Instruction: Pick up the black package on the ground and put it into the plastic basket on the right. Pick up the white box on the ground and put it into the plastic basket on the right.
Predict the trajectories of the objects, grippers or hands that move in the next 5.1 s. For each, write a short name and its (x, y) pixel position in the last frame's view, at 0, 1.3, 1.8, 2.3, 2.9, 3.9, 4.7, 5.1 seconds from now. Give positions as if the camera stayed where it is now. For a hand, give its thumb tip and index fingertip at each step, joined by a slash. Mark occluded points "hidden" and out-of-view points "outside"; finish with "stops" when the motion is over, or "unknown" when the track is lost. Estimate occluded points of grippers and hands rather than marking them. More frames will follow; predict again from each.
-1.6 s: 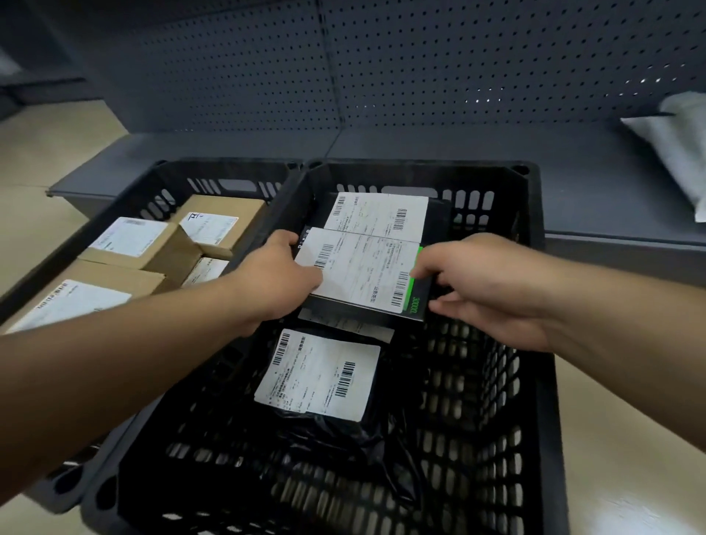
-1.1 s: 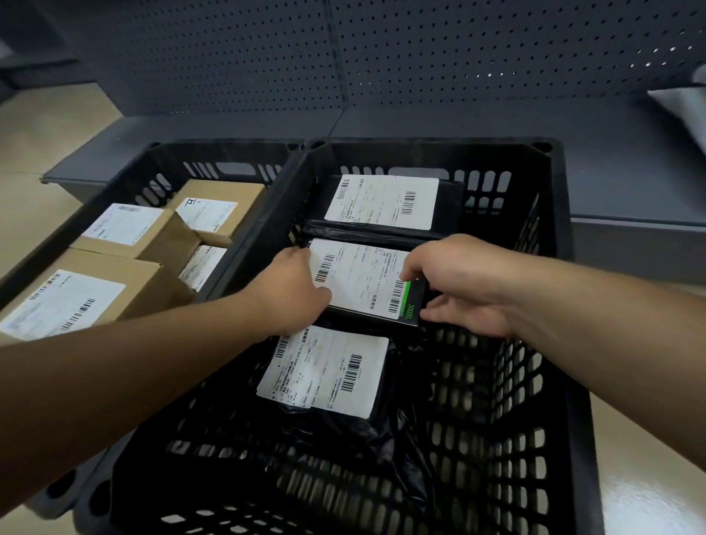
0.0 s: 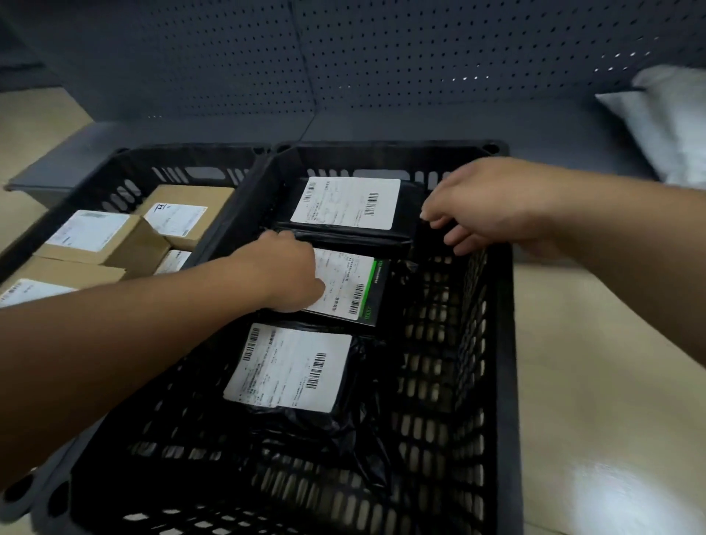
white box with hang tab: hidden outside outside outside outside outside (498, 149) (390, 204)
left hand: (319, 280)/(302, 262) outside outside outside outside outside (417, 148)/(437, 141) (313, 187)/(337, 187)
right hand: (419, 212)/(424, 218) outside unknown

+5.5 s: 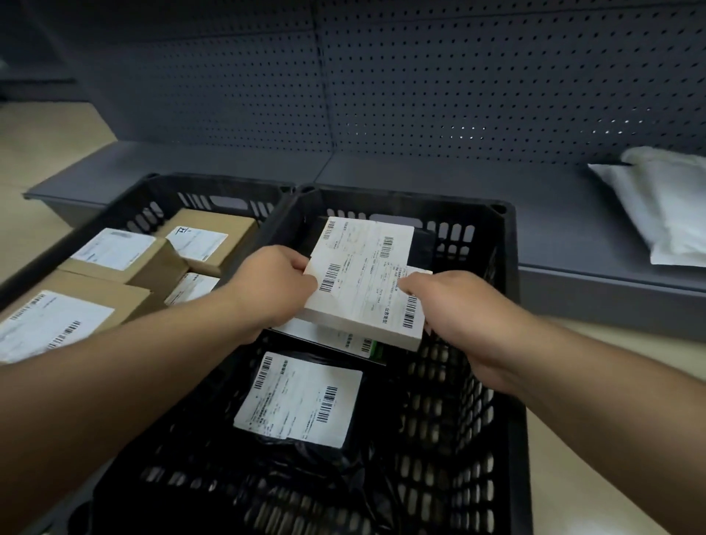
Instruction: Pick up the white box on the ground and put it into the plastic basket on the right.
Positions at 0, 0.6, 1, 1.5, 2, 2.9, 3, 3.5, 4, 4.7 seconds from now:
white box with hang tab: (364, 298) (329, 307) (327, 304) (344, 306) (332, 303) stops
left hand: (308, 276)/(321, 275) (297, 317)/(288, 287) (296, 313)/(295, 278) (323, 308)/(314, 278) (515, 271)/(506, 210) outside outside outside outside outside
right hand: (401, 282)/(389, 296) (355, 296)/(351, 306) (348, 267)/(344, 281) (408, 234)/(402, 256) (651, 184)/(609, 214) outside outside outside outside outside

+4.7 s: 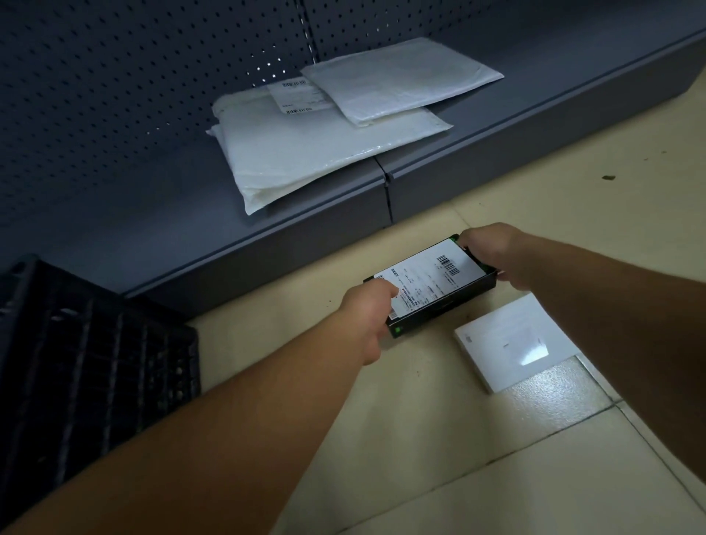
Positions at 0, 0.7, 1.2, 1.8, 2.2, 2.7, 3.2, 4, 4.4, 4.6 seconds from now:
black package with green lettering: (431, 285) (338, 233) (214, 210) (1, 294) outside outside outside outside outside outside
left hand: (396, 292)/(397, 290) (255, 258)/(263, 251) (37, 254)/(35, 244) outside outside outside outside outside outside outside
right hand: (462, 242)/(466, 255) (355, 205)/(364, 215) (232, 196)/(228, 203) outside outside outside outside outside outside outside

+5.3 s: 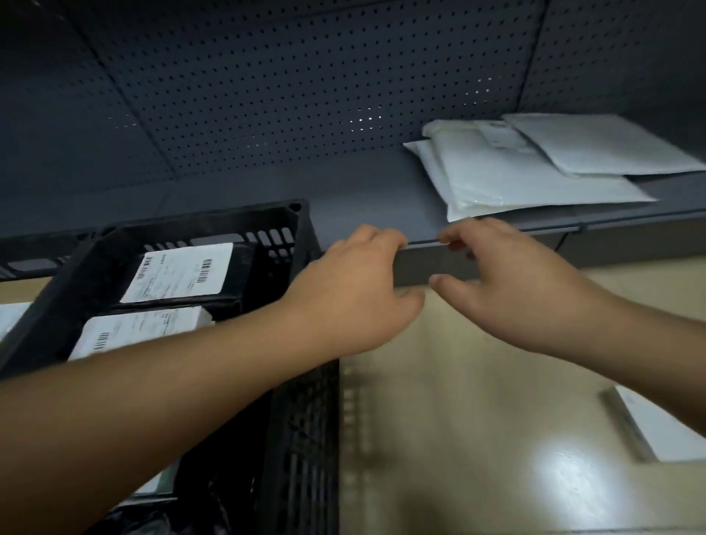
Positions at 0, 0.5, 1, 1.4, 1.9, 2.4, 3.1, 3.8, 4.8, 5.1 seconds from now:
flat white box: (660, 428) (660, 428) (660, 428) outside outside outside (677, 316) (326, 293) (73, 452) (66, 466)
left hand: (424, 283)/(410, 241) (536, 326)/(525, 285) (605, 399)/(583, 356) (656, 429)/(621, 407) (638, 404)/(628, 404) (565, 346)/(561, 357) (482, 298)/(490, 290) (234, 285)/(256, 278) (53, 433)/(42, 392) (69, 456)/(59, 412)
right hand: (430, 276)/(435, 235) (569, 342)/(578, 309) (702, 402)/outside outside outside/(697, 402) (687, 328)/(678, 357) (620, 305)/(612, 298) (439, 284)/(403, 275) (129, 441)/(105, 447) (126, 460)/(106, 454)

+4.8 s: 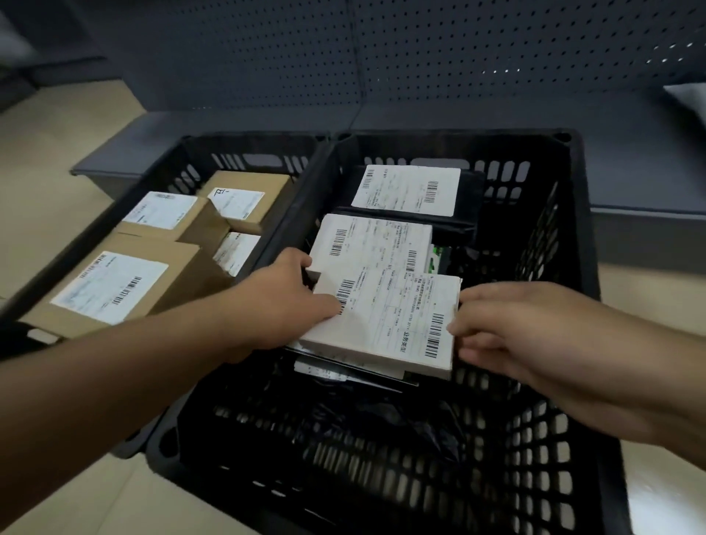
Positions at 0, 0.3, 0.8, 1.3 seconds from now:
flat white box: (384, 319) (373, 330) (355, 322) (364, 319)
left hand: (344, 300)/(319, 263) (342, 324)/(325, 285) (311, 310)/(319, 283) (327, 303)/(337, 272)
right hand: (444, 326)/(425, 324) (419, 342)/(398, 331) (389, 328)/(386, 327) (401, 319)/(393, 308)

